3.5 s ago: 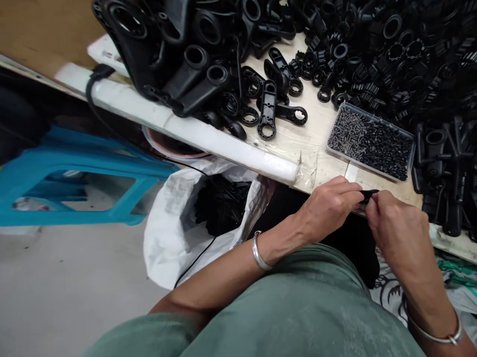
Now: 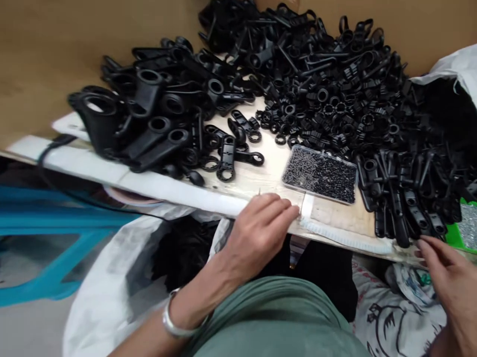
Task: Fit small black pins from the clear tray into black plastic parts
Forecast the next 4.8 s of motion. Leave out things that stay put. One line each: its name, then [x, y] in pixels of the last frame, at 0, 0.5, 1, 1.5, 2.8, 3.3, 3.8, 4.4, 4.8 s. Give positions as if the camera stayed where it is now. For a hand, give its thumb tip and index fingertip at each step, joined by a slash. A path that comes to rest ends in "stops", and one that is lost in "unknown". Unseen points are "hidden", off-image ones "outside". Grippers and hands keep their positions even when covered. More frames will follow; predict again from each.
heap of large black plastic arms: [153, 114] [153, 114] [153, 114] [153, 114] [175, 112] [188, 120] [201, 127] [214, 133] [221, 136]
left hand: [289, 211]/[299, 212] [318, 224]/[331, 226] [383, 206]/[411, 198] [394, 195]/[422, 189] [253, 132]/[248, 113] [92, 55]/[104, 71] [144, 94]/[158, 97] [190, 137]/[209, 133] [209, 144]/[226, 142]
right hand: [415, 244]/[418, 240] [391, 241]/[400, 231] [440, 228]/[460, 209] [414, 209]/[433, 188] unknown

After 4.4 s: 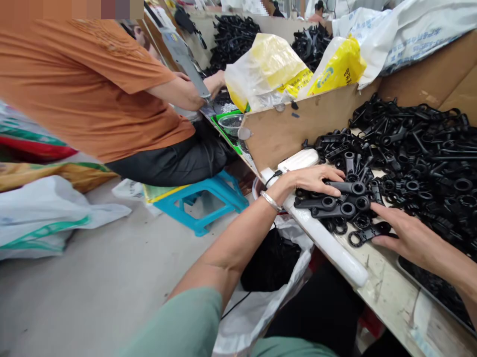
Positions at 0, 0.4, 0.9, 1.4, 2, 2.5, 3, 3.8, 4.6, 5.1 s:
black plastic link arm with ring end: hidden hidden hidden hidden hidden hidden [390, 269] [432, 322] stops
heap of large black plastic arms: [341, 188] [350, 195] stops
black plastic lever piece: hidden hidden hidden hidden [400, 254] [383, 261] outside hidden hidden hidden
left hand: [340, 195]/[345, 191] [352, 205]/[357, 203] [311, 216]/[322, 199] [323, 195]/[332, 194] [304, 215]/[332, 205] [330, 221]/[352, 207] [380, 255]/[378, 265] [426, 333]/[418, 324] [431, 265]/[427, 279] [461, 289]/[472, 290]
right hand: [374, 232]/[366, 206] [385, 246]/[374, 226] [407, 267]/[392, 244] [431, 283]/[417, 260] [419, 244]/[401, 235] [389, 251]/[369, 239] outside outside/[468, 295] outside outside

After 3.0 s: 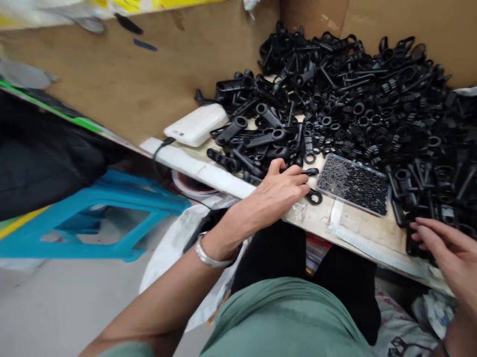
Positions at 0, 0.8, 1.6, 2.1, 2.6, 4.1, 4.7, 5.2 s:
black plastic link arm with ring end: [306, 194] [339, 215] stops
small black pin: hidden hidden hidden [368, 199] [363, 197] [366, 199] [350, 179] [353, 181]
left hand: [297, 187]/[299, 196] [336, 226]/[331, 223] [337, 180]/[337, 191] [349, 186]/[354, 183] [357, 195]/[355, 189] [341, 178]/[348, 182] [345, 181]/[351, 180] [343, 175]/[343, 171]
right hand: [415, 234]/[408, 219] [368, 196]/[365, 192] [373, 197]/[371, 197] [369, 202]/[370, 196] [364, 201]/[367, 197] [366, 199]/[368, 196] [352, 179]/[349, 178] [353, 179]/[339, 179]

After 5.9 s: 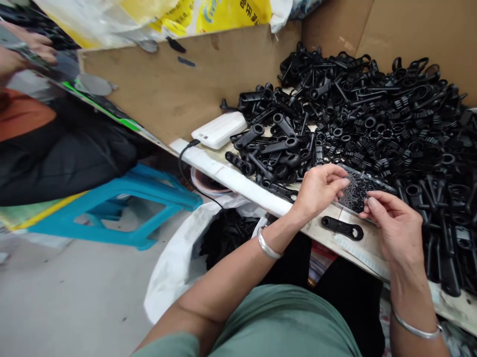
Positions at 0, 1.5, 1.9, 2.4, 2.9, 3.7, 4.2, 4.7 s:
black plastic link arm with ring end: [342, 228] [342, 228] [342, 228] [342, 228] [347, 232] [357, 236] [361, 238] [357, 238]
small black pin: [367, 197] [378, 222] [374, 222] [376, 221] [368, 238] [374, 242] [372, 243] [369, 243]
left hand: [347, 183]/[348, 179] [377, 225]/[372, 212] [375, 226]/[371, 217] [375, 222]/[380, 216] [336, 233]/[339, 233] [346, 229]/[353, 239] [357, 229]/[358, 237] [364, 231]/[369, 223]
right hand: [366, 199]/[367, 194] [375, 227]/[381, 225] [373, 228]/[374, 226] [380, 226]/[372, 222] [372, 241]/[368, 242] [378, 246]/[374, 248] [376, 246]/[374, 248] [374, 247]/[372, 249]

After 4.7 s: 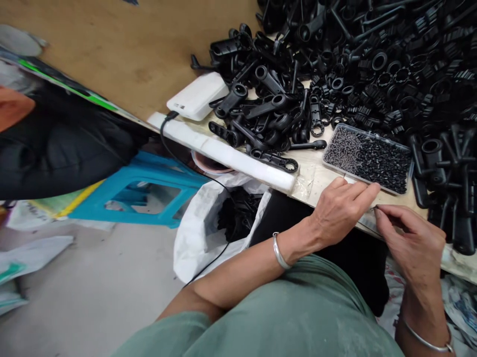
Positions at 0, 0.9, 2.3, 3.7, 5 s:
black plastic link arm with ring end: [361, 203] [353, 205] [358, 204] [358, 199] [352, 210]
left hand: [368, 196]/[375, 188] [350, 209]/[355, 201] [346, 209]/[356, 203] [341, 205]/[354, 202] [352, 213]/[358, 208]
right hand: [380, 211]/[377, 214] [372, 213]/[365, 212] [368, 209]/[366, 213] [369, 214]/[364, 219] [362, 201]/[374, 191]

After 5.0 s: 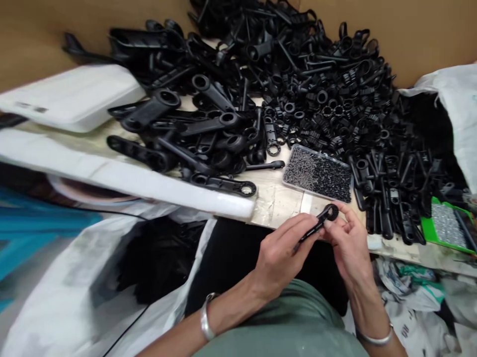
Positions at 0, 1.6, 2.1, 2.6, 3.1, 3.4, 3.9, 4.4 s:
black plastic link arm with ring end: hidden [311, 179] [329, 209] [328, 215] [328, 216] [327, 214] [326, 213] [325, 218]
left hand: [316, 231]/[321, 225] [298, 175]/[299, 181] [331, 220]/[325, 212] [326, 222]/[321, 222] [322, 221]/[320, 224] [326, 220]/[320, 226] [323, 219]/[324, 217] [320, 223]/[323, 222]
right hand: [324, 217]/[331, 205] [359, 197]/[354, 180] [342, 205]/[337, 195] [334, 215]/[331, 201] [333, 217]/[329, 202] [330, 214]/[332, 200] [336, 211]/[331, 200] [331, 218]/[328, 205]

